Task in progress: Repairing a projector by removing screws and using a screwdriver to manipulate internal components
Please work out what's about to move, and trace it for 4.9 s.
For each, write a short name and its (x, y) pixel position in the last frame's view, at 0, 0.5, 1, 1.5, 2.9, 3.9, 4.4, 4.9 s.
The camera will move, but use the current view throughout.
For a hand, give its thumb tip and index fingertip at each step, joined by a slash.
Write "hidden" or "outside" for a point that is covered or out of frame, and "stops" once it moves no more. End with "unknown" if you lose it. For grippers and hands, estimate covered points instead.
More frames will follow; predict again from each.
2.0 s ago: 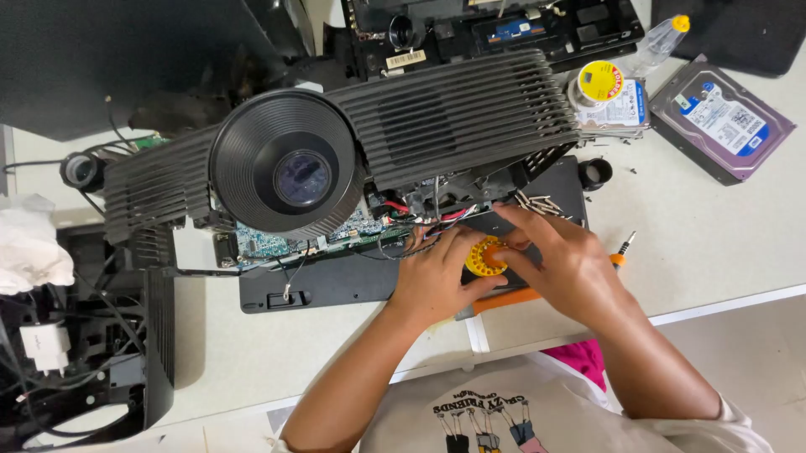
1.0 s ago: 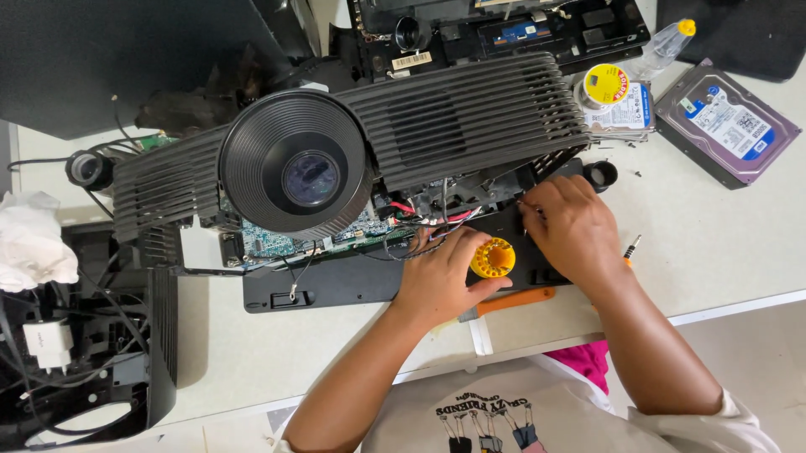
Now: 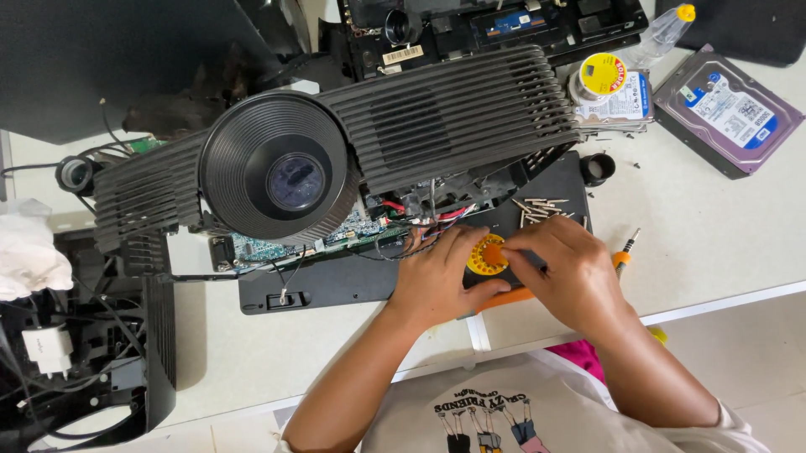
metal screwdriver bit: (501, 252) (510, 267) (508, 265) (509, 264) (512, 261) hidden hidden hidden
right hand: (509, 248)/(508, 248) (537, 239)/(540, 234) (534, 235)/(530, 243) (521, 231)/(527, 239) (522, 234)/(515, 230) (515, 248)/(517, 241) (509, 243)/(511, 241) (514, 236)/(513, 246)

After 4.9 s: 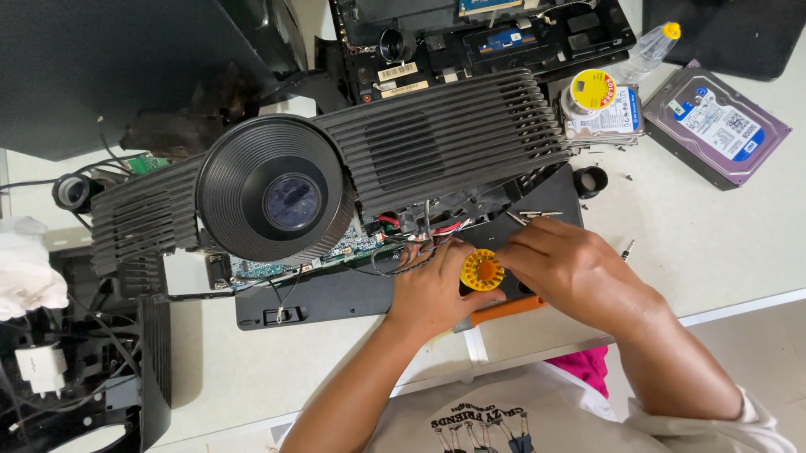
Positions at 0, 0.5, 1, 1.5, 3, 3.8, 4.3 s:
metal screwdriver bit: hidden hidden (550, 253) (512, 268) hidden hidden hidden
metal screwdriver bit: hidden hidden hidden (578, 237) (578, 237) (499, 278) hidden
left hand: (504, 289)/(470, 249) (512, 307)/(478, 232) (499, 299)/(491, 237) (496, 286)/(487, 246) (502, 288)/(479, 245) (500, 285)/(469, 248) (490, 283)/(482, 235)
right hand: (508, 251)/(508, 261) (570, 237)/(555, 238) (561, 259)/(557, 255) (530, 275)/(517, 266) (592, 230)/(595, 222) (506, 277)/(508, 283) (509, 274)/(514, 249)

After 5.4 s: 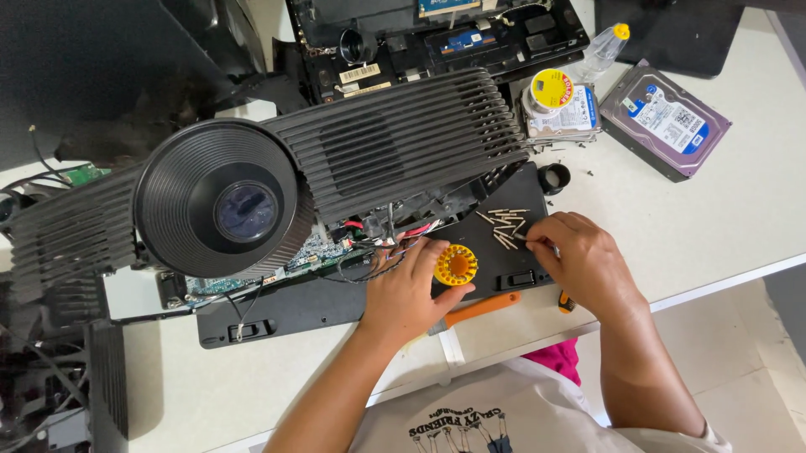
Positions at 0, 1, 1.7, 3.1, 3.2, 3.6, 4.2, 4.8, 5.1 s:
metal screwdriver bit: (520, 237) (479, 271) (474, 271) hidden hidden hidden hidden hidden hidden
right hand: (533, 243)/(530, 240) (492, 272)/(493, 266) (489, 277)/(476, 275) (482, 267)/(486, 252) (480, 265)/(484, 256) (482, 256)/(491, 238) (482, 264)/(479, 262) (533, 234)/(530, 232) (515, 248)/(519, 245)

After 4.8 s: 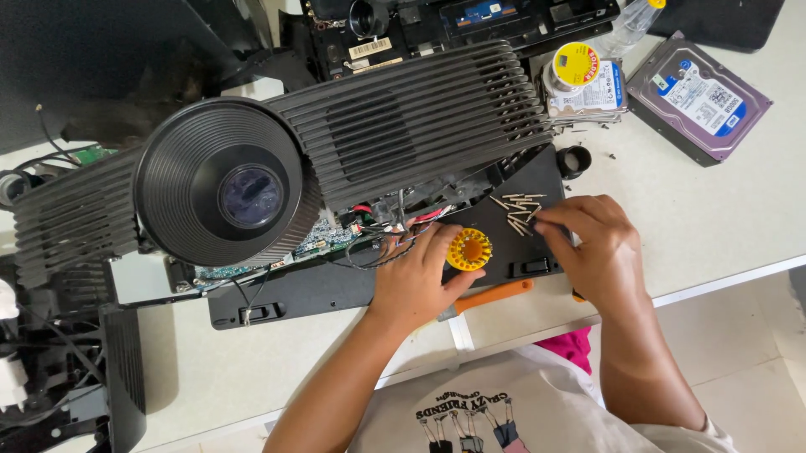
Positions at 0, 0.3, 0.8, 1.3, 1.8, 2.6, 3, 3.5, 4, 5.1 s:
metal screwdriver bit: hidden hidden (532, 217) (490, 260) (485, 255) hidden hidden hidden hidden hidden
metal screwdriver bit: hidden (506, 238) (506, 238) (506, 238) (506, 238) (502, 239) (492, 254) (484, 260) hidden hidden
right hand: (548, 221)/(545, 219) (528, 235)/(533, 232) (545, 234)/(541, 216) (497, 262)/(501, 253) (494, 255)/(491, 257) (507, 238)/(506, 240) (498, 250)/(492, 242) (491, 259)/(486, 264) (536, 218)/(529, 213) (504, 253)/(494, 252)

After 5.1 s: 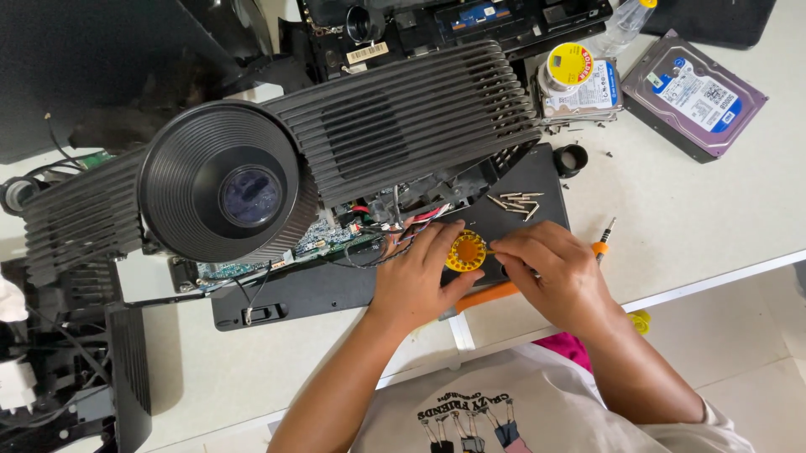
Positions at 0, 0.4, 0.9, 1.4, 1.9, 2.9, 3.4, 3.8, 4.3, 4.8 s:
metal screwdriver bit: (496, 201) (496, 201) (496, 201) (496, 201) (496, 201) (496, 201) (489, 213) (490, 228) (491, 249) hidden
right hand: (502, 250)/(491, 249) (489, 249)/(488, 243) (553, 210)/(547, 208) (537, 218)/(538, 218) (536, 229)/(534, 221) (512, 243)/(493, 243) (497, 212)/(498, 212) (510, 232)/(499, 229) (497, 246)/(497, 245) (538, 211)/(533, 207)

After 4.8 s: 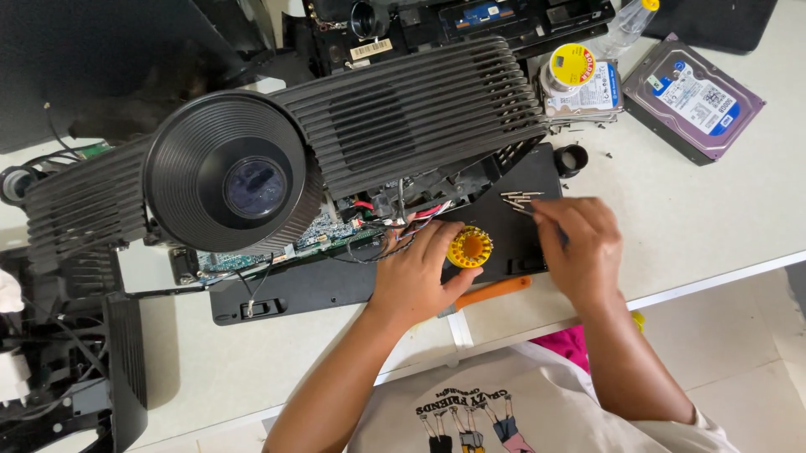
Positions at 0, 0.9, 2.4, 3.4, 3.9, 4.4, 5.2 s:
metal screwdriver bit: hidden hidden hidden (515, 252) (493, 257) (487, 261) (485, 260)
right hand: (538, 211)/(533, 206) (530, 230)/(522, 221) (534, 216)/(533, 210) (516, 254)/(514, 243) (502, 254)/(496, 255) (507, 268)/(486, 262) (496, 260)/(484, 264)

